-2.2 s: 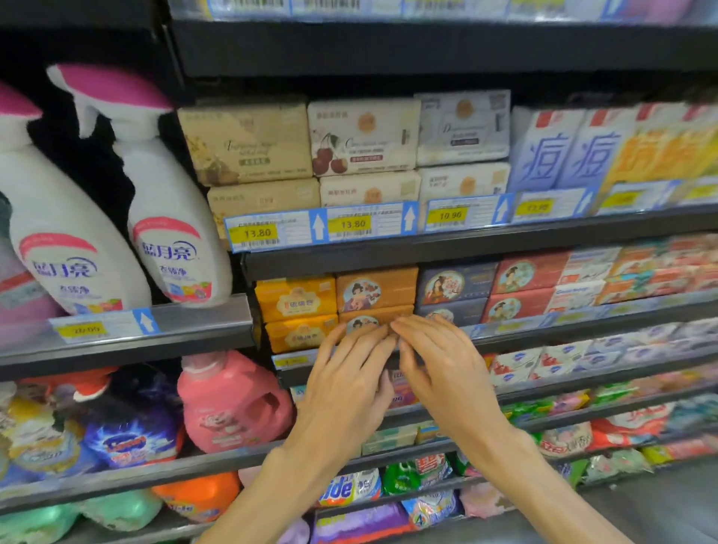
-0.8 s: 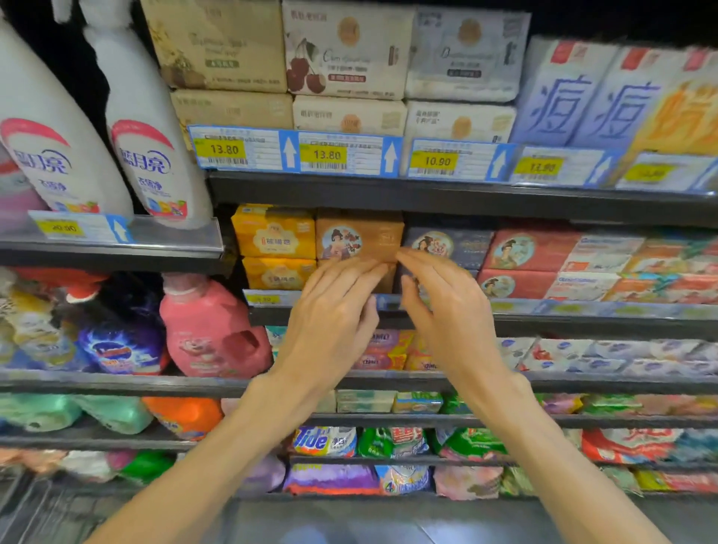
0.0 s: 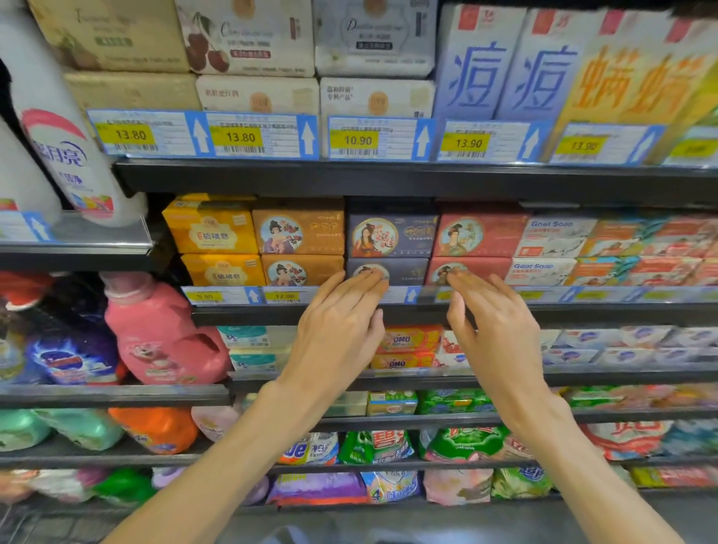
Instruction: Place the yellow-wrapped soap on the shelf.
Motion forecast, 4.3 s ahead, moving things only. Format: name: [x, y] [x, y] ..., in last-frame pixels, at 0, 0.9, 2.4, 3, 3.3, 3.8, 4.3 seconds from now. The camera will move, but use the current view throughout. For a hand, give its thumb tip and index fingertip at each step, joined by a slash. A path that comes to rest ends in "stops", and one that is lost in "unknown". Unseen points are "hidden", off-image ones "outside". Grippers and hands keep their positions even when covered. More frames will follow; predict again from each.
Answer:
left hand: [377, 311]/[385, 277] [354, 238]/[357, 203] [443, 228]/[442, 204] [439, 229]/[441, 205] [438, 227]/[439, 206] [440, 243]/[446, 210] [530, 345]/[541, 308]
right hand: [461, 295]/[453, 279] [424, 239]/[429, 205] [539, 238]/[527, 208] [534, 229]/[530, 211] [531, 230]/[528, 208] [540, 256]/[542, 228] [588, 335]/[586, 304]

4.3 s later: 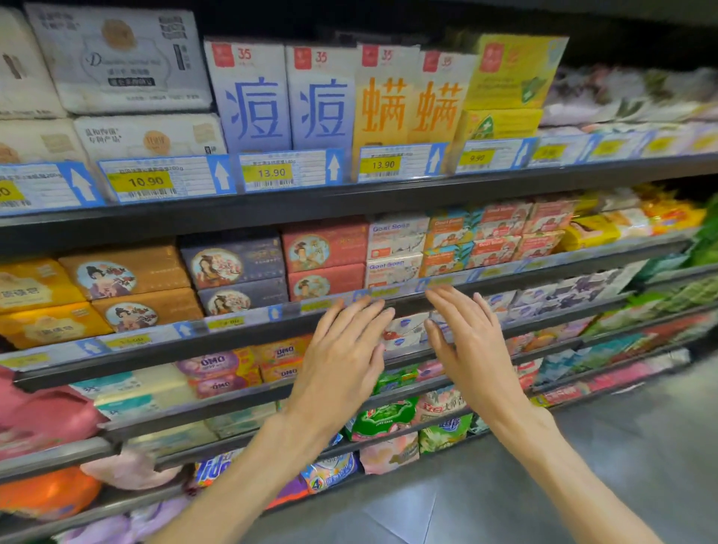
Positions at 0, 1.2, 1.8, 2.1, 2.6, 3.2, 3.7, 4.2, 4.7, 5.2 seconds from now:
left hand: [381, 343]/[387, 307] [416, 296]/[397, 275] [433, 283]/[419, 254] [433, 282]/[416, 252] [379, 242]/[386, 214] [375, 235]/[375, 219] [380, 237]/[381, 217] [446, 237]/[438, 214] [437, 235]/[436, 214] [489, 270]/[492, 248]
right hand: [430, 324]/[429, 295] [457, 284]/[447, 266] [459, 268]/[449, 246] [464, 268]/[452, 249] [441, 235]/[434, 209] [422, 230]/[419, 218] [431, 233]/[428, 208] [478, 234]/[483, 210] [479, 229]/[479, 207] [513, 260]/[511, 235]

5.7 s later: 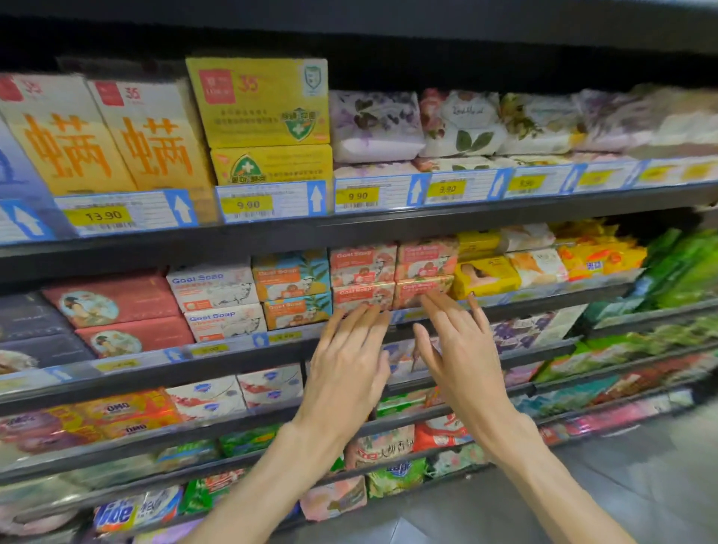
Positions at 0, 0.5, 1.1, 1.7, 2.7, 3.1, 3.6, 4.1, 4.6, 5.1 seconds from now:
left hand: [383, 351]/[383, 314] [392, 333]/[378, 304] [349, 274]/[342, 252] [348, 267]/[331, 261] [409, 258]/[398, 251] [407, 257]/[398, 251] [404, 257]/[401, 242] [380, 269]/[332, 236] [371, 270]/[328, 247] [372, 272]/[330, 243]
right hand: [420, 325]/[426, 300] [433, 315]/[428, 298] [396, 268]/[403, 244] [392, 263]/[396, 242] [460, 261]/[464, 251] [460, 259]/[458, 238] [456, 259]/[454, 236] [424, 259]/[431, 243] [378, 265]/[403, 270] [378, 266]/[396, 257]

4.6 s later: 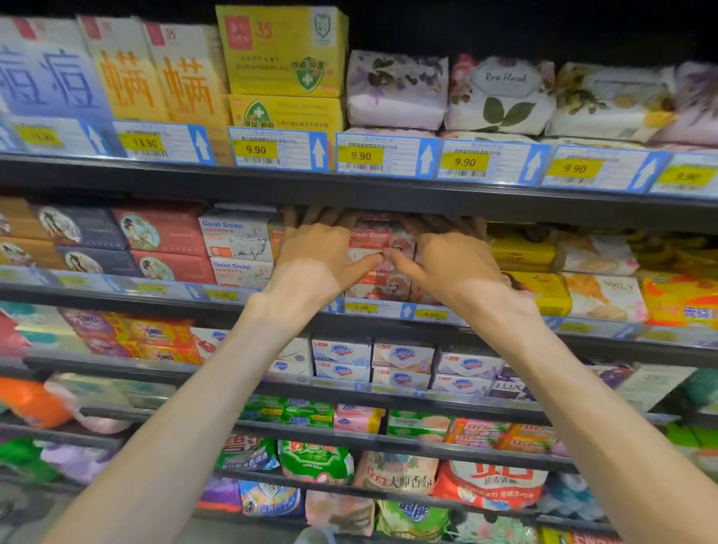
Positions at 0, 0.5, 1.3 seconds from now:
left hand: [383, 252]/[350, 225] [383, 254]/[352, 220] [442, 253]/[417, 238]
right hand: [389, 246]/[420, 261] [390, 248]/[418, 247] [452, 249]/[482, 265]

